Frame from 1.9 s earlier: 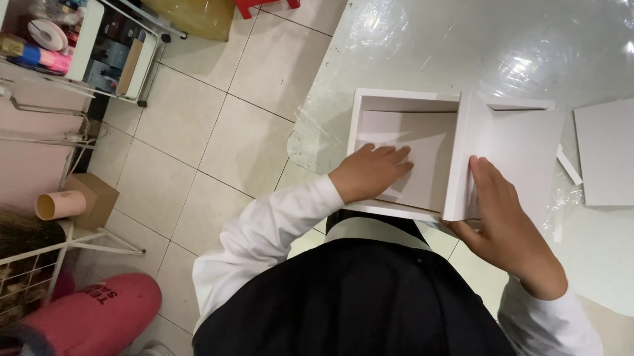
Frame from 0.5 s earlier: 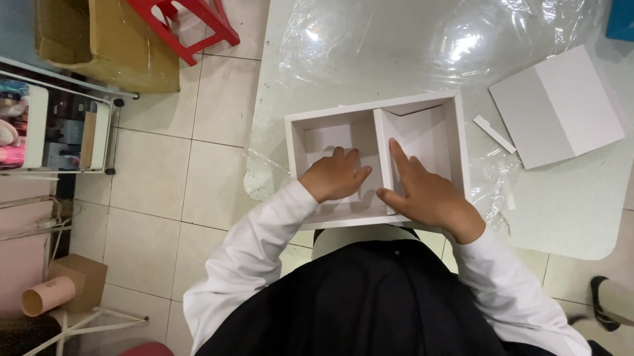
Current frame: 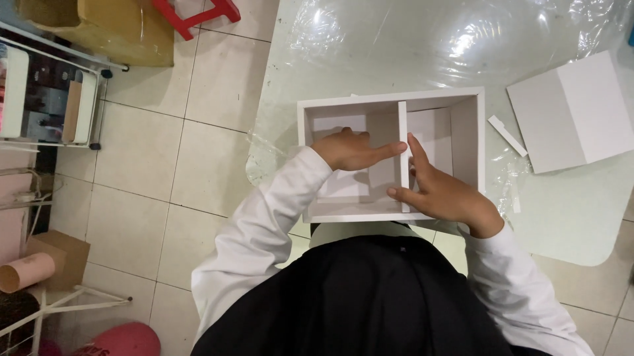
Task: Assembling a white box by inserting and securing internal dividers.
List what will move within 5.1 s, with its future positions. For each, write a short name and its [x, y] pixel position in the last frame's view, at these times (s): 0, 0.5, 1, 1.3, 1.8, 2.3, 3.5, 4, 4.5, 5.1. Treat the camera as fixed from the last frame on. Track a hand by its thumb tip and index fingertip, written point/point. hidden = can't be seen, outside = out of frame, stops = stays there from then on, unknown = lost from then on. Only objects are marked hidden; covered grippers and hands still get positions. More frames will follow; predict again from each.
white open box: [391, 156] [391, 156] [389, 150] [389, 150] [386, 151] [387, 152] [390, 153] [388, 153] [386, 152] [390, 142]
white cardboard divider insert: [403, 158] [404, 157] [405, 153] [407, 154] [404, 162] [407, 164] [416, 156] [414, 155] [413, 158] [419, 141]
left hand: [410, 142]/[365, 138] [410, 141]/[364, 137] [409, 138]/[361, 144] [409, 139]/[363, 144] [409, 138]/[363, 138] [411, 138]/[363, 139] [422, 145]/[377, 133] [410, 225]/[419, 163] [403, 232]/[415, 163] [412, 211]/[417, 148]
right hand: [389, 194]/[412, 139] [428, 172]/[432, 171] [495, 167]/[469, 136] [504, 151]/[484, 132] [434, 139]/[437, 146] [433, 186]/[436, 190] [411, 221]/[412, 186] [412, 221]/[411, 187] [414, 230]/[429, 186] [476, 178]/[478, 157]

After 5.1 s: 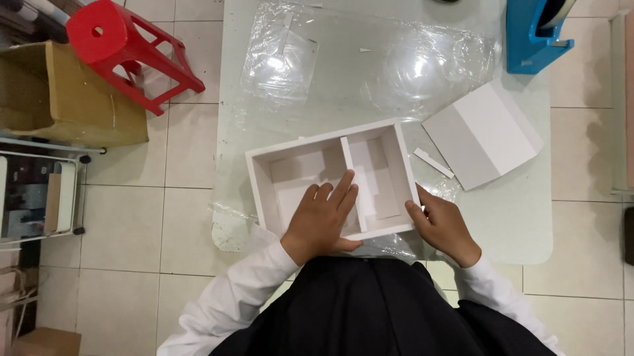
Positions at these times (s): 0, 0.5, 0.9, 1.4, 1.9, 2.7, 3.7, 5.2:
white open box: [332, 188] [350, 154] stops
white cardboard divider insert: [354, 184] [371, 153] stops
left hand: [361, 246]/[354, 189] [370, 213]/[371, 162] [369, 220]/[372, 160] [369, 221]/[370, 161] [369, 219]/[371, 161] [370, 224]/[371, 162] [371, 218]/[373, 166] [380, 177]/[363, 123]
right hand: [412, 205]/[412, 185] [425, 181]/[422, 154] [612, 67]/[601, 59] [581, 40]/[578, 41] [539, 64]/[540, 70] [588, 29]/[625, 7] [370, 199]/[399, 130] [372, 200]/[402, 127]

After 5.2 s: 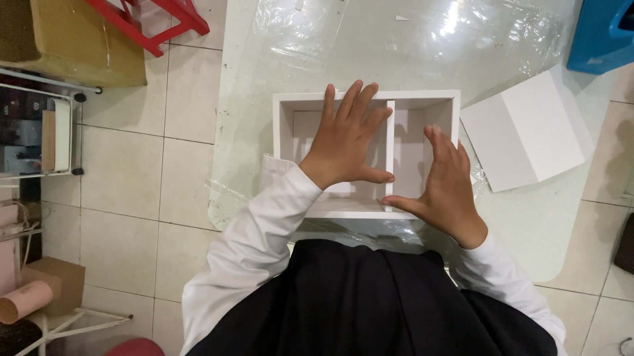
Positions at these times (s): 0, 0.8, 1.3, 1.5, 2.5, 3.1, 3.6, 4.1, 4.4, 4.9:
right hand: [383, 204]/[433, 130] [442, 107]/[444, 103] [417, 91]/[422, 86] [412, 91]/[411, 69] [397, 90]/[396, 91] [394, 94]/[394, 98] stops

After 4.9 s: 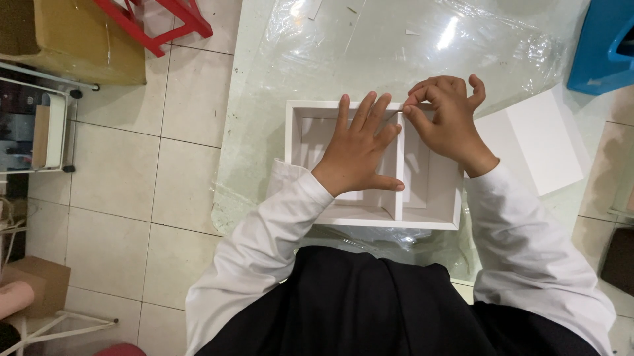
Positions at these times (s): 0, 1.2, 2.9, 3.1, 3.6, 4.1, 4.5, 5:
left hand: [405, 189]/[394, 131] [404, 190]/[394, 132] [397, 195]/[389, 138] [402, 196]/[391, 143] [396, 195]/[389, 147] [394, 199]/[386, 146] [396, 200]/[391, 144] [398, 198]/[395, 136]
right hand: [405, 107]/[409, 109] [404, 111]/[410, 108] [561, 64]/[559, 54] unknown

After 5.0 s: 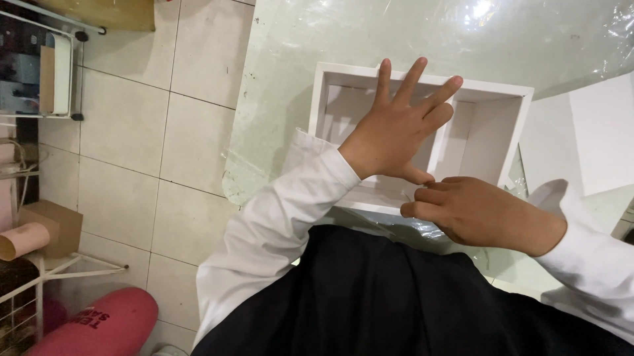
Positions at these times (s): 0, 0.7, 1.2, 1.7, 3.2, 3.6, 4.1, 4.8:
white open box: [416, 144] [414, 145] [415, 146] [412, 147] [461, 174] [490, 170] [469, 137] [434, 143]
white cardboard divider insert: [438, 146] [437, 147] [437, 150] [436, 150] hidden [508, 200] [489, 151] [461, 143]
left hand: [429, 182]/[438, 113] [426, 180]/[438, 114] [427, 184]/[436, 118] [425, 184]/[432, 121] [256, 160]/[317, 128] [275, 184]/[328, 113] [282, 135]/[342, 90] [329, 155]/[314, 128]
right hand: [441, 212]/[409, 216] [442, 202]/[408, 207] [419, 247]/[422, 221] [419, 245]/[418, 204] [608, 244]/[564, 175] outside/[586, 166] [611, 189]/[550, 144] [526, 231]/[562, 160]

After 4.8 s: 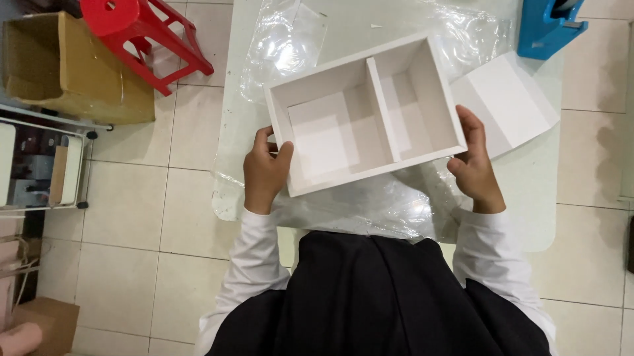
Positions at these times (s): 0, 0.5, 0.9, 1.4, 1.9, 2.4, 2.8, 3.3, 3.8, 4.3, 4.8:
white open box: [365, 116] [353, 126] [356, 128] [357, 128] [349, 141] [343, 135] [358, 129] [383, 139] [390, 151] stops
white cardboard divider insert: [383, 111] [371, 123] [373, 125] [376, 125] [374, 130] [367, 131] [375, 112] [389, 115] [384, 121] [381, 119] [392, 119]
creased white cardboard sheet: [505, 104] [505, 104] [505, 104] [505, 104] [505, 104] [491, 102] [522, 84] [505, 49] [393, 84] [385, 89] [392, 89]
left hand: [289, 145]/[276, 130] [284, 147]/[274, 134] [286, 146]/[275, 133] [286, 143]/[277, 130] [287, 146]/[280, 134] [277, 145]/[271, 134] [306, 177]/[262, 148] [338, 198]/[313, 170] [354, 220]/[317, 161] [355, 220]/[322, 160] [345, 124]/[346, 93]
right hand: [451, 163]/[461, 108] [384, 177]/[384, 174] [382, 174]/[382, 177] [378, 71]/[374, 67] [366, 71]/[365, 78] [471, 116]/[529, 65] [507, 117]/[562, 82] [489, 105]/[540, 28] [415, 119]/[403, 53] [403, 121]/[392, 62] [414, 95]/[413, 73]

